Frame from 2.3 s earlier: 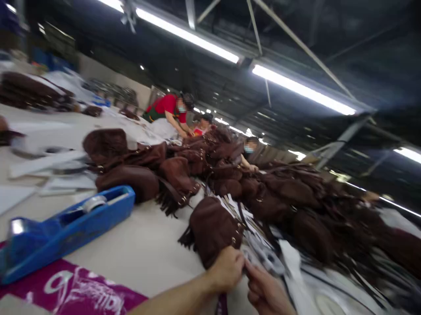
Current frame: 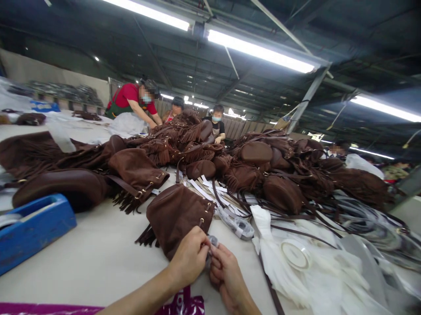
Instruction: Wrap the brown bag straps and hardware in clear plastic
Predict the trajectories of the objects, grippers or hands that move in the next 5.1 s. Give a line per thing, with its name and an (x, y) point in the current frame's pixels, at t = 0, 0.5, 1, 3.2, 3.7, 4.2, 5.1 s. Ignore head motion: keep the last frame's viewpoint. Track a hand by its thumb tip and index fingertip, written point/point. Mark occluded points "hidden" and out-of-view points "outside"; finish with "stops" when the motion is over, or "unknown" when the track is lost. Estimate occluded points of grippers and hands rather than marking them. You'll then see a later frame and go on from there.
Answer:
brown fringed bag: (178, 216) (178, 216) (176, 218) (178, 209) (182, 212) (199, 218) (204, 220)
coiled strap in plastic wrap: (210, 249) (204, 259) (101, 282) stops
left hand: (204, 247)/(209, 252) (193, 229)/(201, 229) (163, 243)/(178, 239) (195, 233)/(195, 227) (162, 261)/(167, 265) (185, 250)/(189, 253) (194, 255)/(195, 263)
right hand: (211, 243)/(209, 248) (216, 248)/(215, 263) (232, 303)/(228, 300) (196, 226)/(191, 229) (177, 229)/(173, 219) (189, 277)/(184, 274) (209, 273)/(197, 271)

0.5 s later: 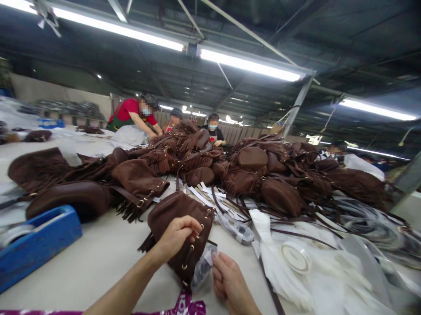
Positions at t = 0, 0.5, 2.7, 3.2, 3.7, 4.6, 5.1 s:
brown fringed bag: (179, 219) (177, 225) (179, 215) (183, 219) (199, 223) (204, 225) (199, 222)
coiled strap in plastic wrap: (205, 264) (107, 289) stops
left hand: (192, 233)/(201, 233) (165, 248)/(179, 244) (195, 238)/(195, 233) (164, 265)/(169, 269) (186, 255)/(190, 257) (195, 258)/(196, 267) (203, 260)/(195, 257)
right hand: (215, 250)/(216, 267) (232, 304)/(228, 302) (195, 229)/(191, 233) (178, 234)/(174, 225) (190, 279)/(185, 278) (209, 275)/(197, 274) (206, 262)/(194, 252)

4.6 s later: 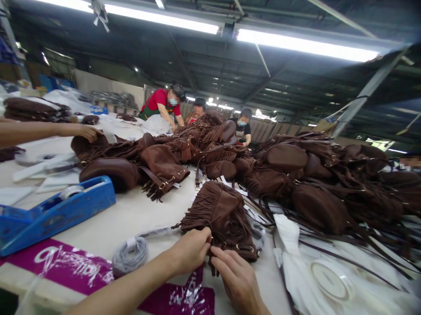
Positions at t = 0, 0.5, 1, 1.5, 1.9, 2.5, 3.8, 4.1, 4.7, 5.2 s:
brown fringed bag: (220, 217) (216, 213) (206, 210) (203, 211) (205, 210) (201, 209) (198, 223) (199, 219) (199, 216) (204, 212)
translucent plastic wrapping sheet: hidden hidden hidden hidden hidden hidden hidden outside (189, 286) (189, 275)
left hand: (209, 246)/(209, 254) (216, 250)/(209, 245) (199, 251)/(191, 252) (191, 253)/(191, 258) (188, 257)/(191, 263) (190, 267)/(189, 265) (189, 262)/(192, 268) (191, 243)/(190, 254) (194, 240)/(191, 247) (191, 247)/(189, 241)
right hand: (222, 266)/(210, 261) (220, 252)/(209, 240) (203, 228)/(190, 217) (201, 237)/(187, 222) (196, 240)/(182, 226) (197, 239)/(181, 227) outside outside (198, 267)/(201, 257) (205, 249)/(211, 247)

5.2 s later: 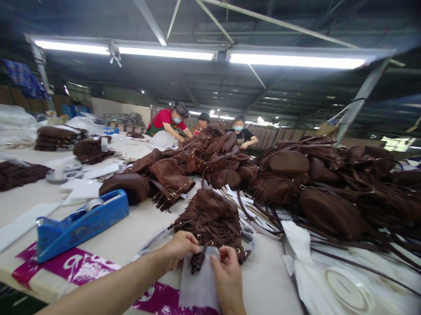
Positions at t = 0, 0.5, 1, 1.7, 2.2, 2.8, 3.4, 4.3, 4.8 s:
translucent plastic wrapping sheet: (199, 280) (193, 277) (195, 275) (205, 285) (195, 269) (196, 273) (195, 273) (199, 275) (197, 281)
left hand: (200, 252)/(198, 247) (196, 254)/(196, 242) (195, 261)/(200, 255) (197, 259)/(201, 252) (197, 239)/(191, 242) (198, 257)/(196, 248) (199, 257)/(197, 252) (200, 259)/(201, 250) (199, 264)/(202, 256)
right hand: (213, 254)/(219, 253) (204, 256)/(212, 251) (205, 259)/(213, 251) (216, 283)/(218, 285) (205, 257)/(201, 261) (203, 257)/(203, 268) (199, 252)/(210, 260) (207, 252)/(215, 264) (205, 254)/(212, 264)

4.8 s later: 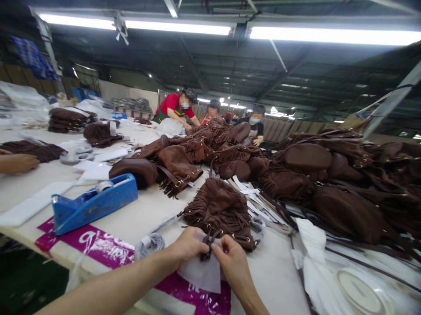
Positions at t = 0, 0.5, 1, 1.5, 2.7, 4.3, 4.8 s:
left hand: (207, 251)/(209, 244) (207, 251)/(207, 243) (208, 253)/(204, 247) (192, 248)/(204, 243) (212, 251)/(208, 251) unknown
right hand: (213, 243)/(219, 253) (216, 243)/(214, 247) (209, 245)/(217, 249) (208, 242)/(210, 246) (209, 252)/(205, 251) unknown

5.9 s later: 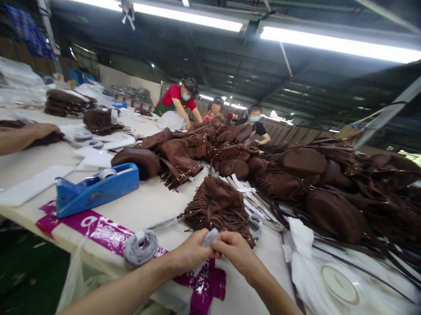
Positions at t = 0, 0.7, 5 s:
brown fringed bag: (217, 208) (218, 208) (133, 138)
left hand: (218, 253)/(216, 247) (216, 240)/(211, 248) (192, 200)/(200, 200)
right hand: (214, 244)/(218, 255) (218, 258)/(219, 253) (208, 188)/(197, 177)

